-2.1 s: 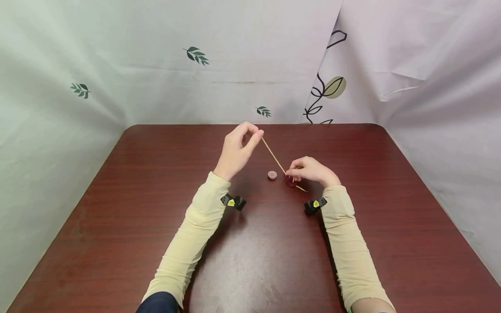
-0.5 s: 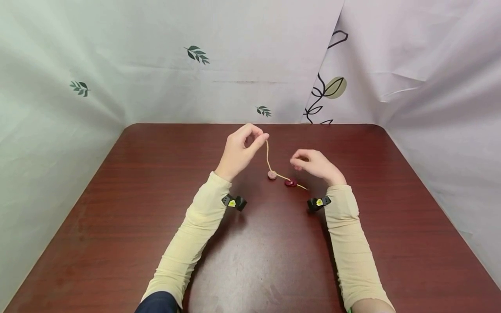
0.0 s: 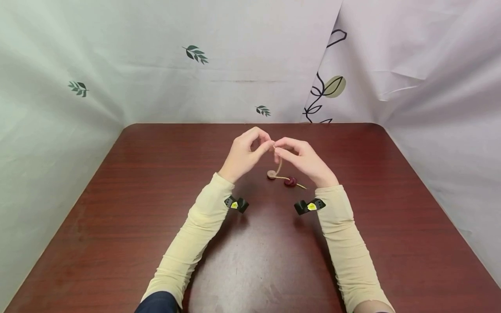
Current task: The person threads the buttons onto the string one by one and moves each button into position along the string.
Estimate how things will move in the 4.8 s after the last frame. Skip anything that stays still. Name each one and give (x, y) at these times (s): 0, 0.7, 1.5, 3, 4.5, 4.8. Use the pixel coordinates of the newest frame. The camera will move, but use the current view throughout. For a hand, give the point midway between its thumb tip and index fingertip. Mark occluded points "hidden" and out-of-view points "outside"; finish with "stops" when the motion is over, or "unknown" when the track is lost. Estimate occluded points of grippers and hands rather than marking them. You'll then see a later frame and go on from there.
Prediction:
yellow string: (279, 168) (297, 169) (299, 172) (290, 170) (293, 174) (293, 174)
pink button: (271, 174) (271, 174) (272, 174) (277, 146) stops
left hand: (268, 142) (275, 169) (270, 174) (274, 146) (277, 149) (278, 150)
right hand: (270, 149) (281, 148) (281, 153) (283, 148) (284, 155) (284, 154)

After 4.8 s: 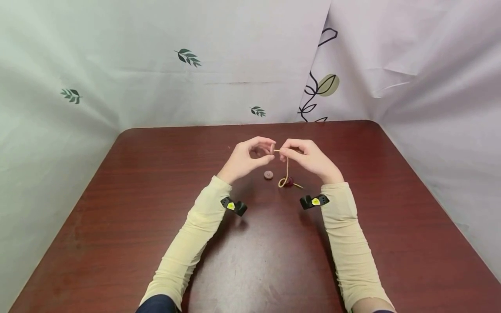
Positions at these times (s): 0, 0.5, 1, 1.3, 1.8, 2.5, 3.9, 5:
yellow string: (287, 174) (286, 174) (282, 174) (282, 173) (282, 174) (282, 176) (286, 176) (272, 160)
pink button: (272, 149) (274, 149) (274, 150) (274, 150) (274, 150) (274, 157) (277, 164) (282, 174)
left hand: (272, 150) (273, 151) (274, 152) (272, 149) (272, 151) (269, 153) (266, 152) (254, 136)
right hand: (278, 155) (277, 155) (274, 153) (274, 152) (275, 152) (273, 155) (277, 165) (282, 177)

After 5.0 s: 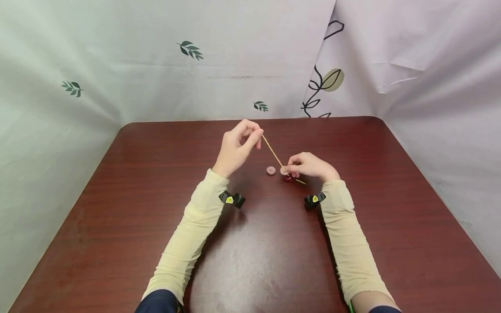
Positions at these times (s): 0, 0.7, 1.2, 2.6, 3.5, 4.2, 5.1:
yellow string: (276, 156) (275, 162) (279, 165) (291, 167) (291, 168) (293, 171) (292, 175)
pink button: (271, 170) (271, 170) (271, 170) (271, 170) (269, 170) (268, 157) (268, 152)
left hand: (258, 132) (261, 135) (267, 140) (271, 171) (270, 171) (267, 159) (268, 152)
right hand: (285, 174) (285, 163) (269, 145) (276, 149) (276, 152) (277, 153) (276, 157)

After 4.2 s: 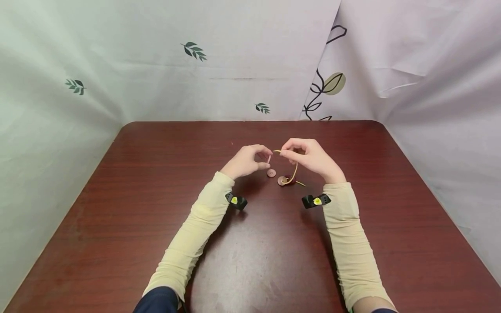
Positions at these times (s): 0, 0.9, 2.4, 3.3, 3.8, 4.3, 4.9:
yellow string: (295, 173) (294, 176) (292, 180) (292, 180) (292, 181) (292, 180) (279, 172)
left hand: (268, 161) (270, 153) (270, 158) (273, 159) (273, 157) (269, 154) (261, 142)

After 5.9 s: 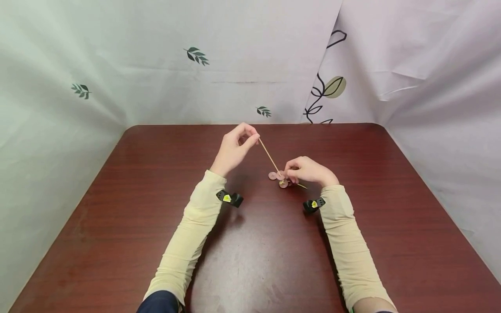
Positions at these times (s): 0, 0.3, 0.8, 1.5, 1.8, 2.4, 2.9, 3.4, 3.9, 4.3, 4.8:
yellow string: (273, 163) (271, 162) (272, 163) (267, 168) (273, 170) (289, 169) (291, 171) (294, 173) stops
left hand: (255, 135) (251, 130) (251, 130) (260, 137) (269, 145) (270, 149) (276, 166) (275, 181) (268, 183) stops
right hand: (285, 178) (286, 180) (287, 183) (276, 155) (269, 149) (277, 152) (281, 153) (281, 157) (281, 159) stops

